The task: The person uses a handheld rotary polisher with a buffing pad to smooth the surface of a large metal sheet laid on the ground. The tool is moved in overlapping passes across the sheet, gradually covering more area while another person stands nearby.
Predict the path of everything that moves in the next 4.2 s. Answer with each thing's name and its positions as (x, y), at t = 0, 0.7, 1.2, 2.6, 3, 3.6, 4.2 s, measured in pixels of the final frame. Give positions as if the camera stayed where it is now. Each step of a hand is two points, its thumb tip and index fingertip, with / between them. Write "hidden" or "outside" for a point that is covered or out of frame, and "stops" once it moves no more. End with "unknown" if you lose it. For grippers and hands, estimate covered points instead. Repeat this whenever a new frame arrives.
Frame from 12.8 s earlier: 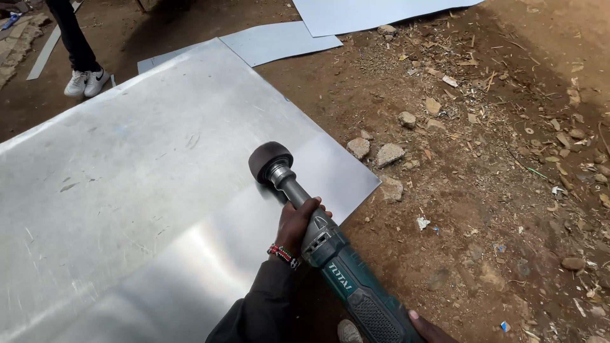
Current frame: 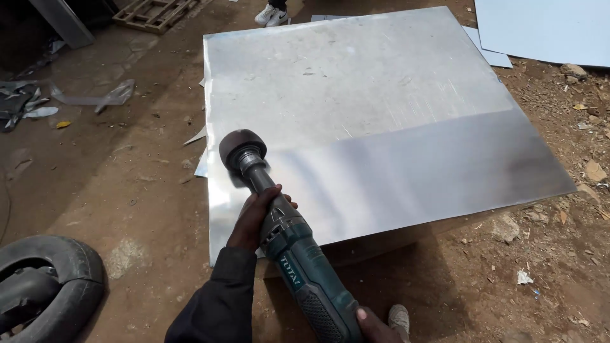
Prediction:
teal handheld rotary polisher: (289, 242) (351, 220) (475, 200) (455, 195) (300, 220) (314, 223) (466, 200)
left hand: (281, 187)/(281, 191) (352, 169)/(345, 173) (495, 146)/(485, 149) (468, 141)/(452, 156) (291, 168)/(288, 173) (310, 168)/(306, 171) (482, 145)/(469, 150)
right hand: (359, 307)/(354, 302) (415, 295)/(392, 288) (527, 280)/(496, 272) unknown

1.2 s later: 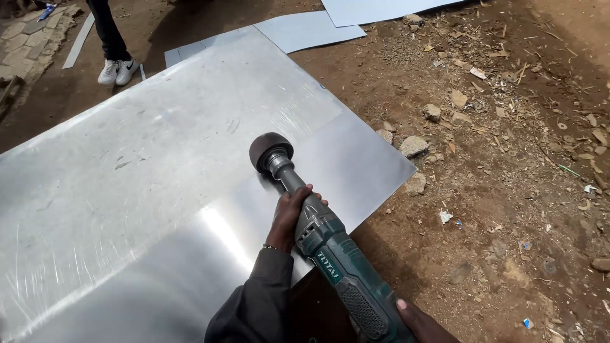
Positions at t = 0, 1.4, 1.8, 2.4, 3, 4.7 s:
teal handheld rotary polisher: (326, 240) (291, 262) outside outside (322, 240) outside
left hand: (312, 187)/(310, 188) (277, 203)/(278, 214) (83, 342)/(98, 334) (107, 330)/(117, 322) (303, 188)/(301, 192) outside/(75, 337)

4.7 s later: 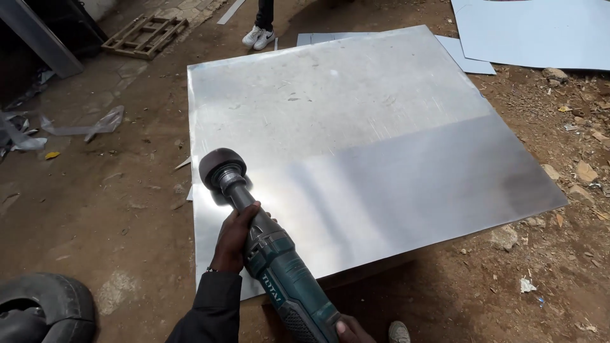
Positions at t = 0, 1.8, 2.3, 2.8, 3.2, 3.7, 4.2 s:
teal handheld rotary polisher: (273, 255) (531, 188) (484, 193) (321, 239) (235, 257) (337, 234) (448, 214)
left hand: (258, 204)/(258, 203) (540, 145)/(524, 152) (507, 142)/(479, 158) (312, 186)/(309, 188) (214, 205)/(218, 207) (327, 183)/(323, 187) (463, 158)/(452, 164)
right hand: (338, 322)/(330, 315) (590, 257)/(549, 260) unknown

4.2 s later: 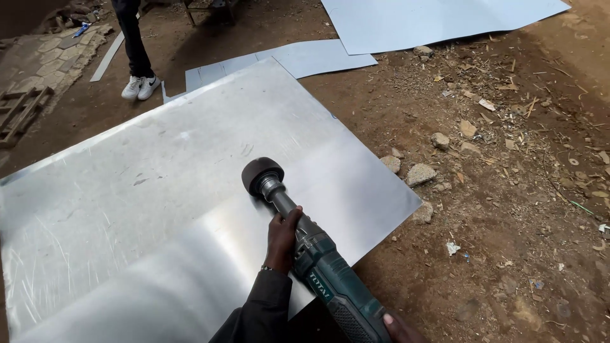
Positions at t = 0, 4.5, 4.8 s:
teal handheld rotary polisher: (316, 257) outside outside
left hand: (301, 207)/(299, 211) outside outside

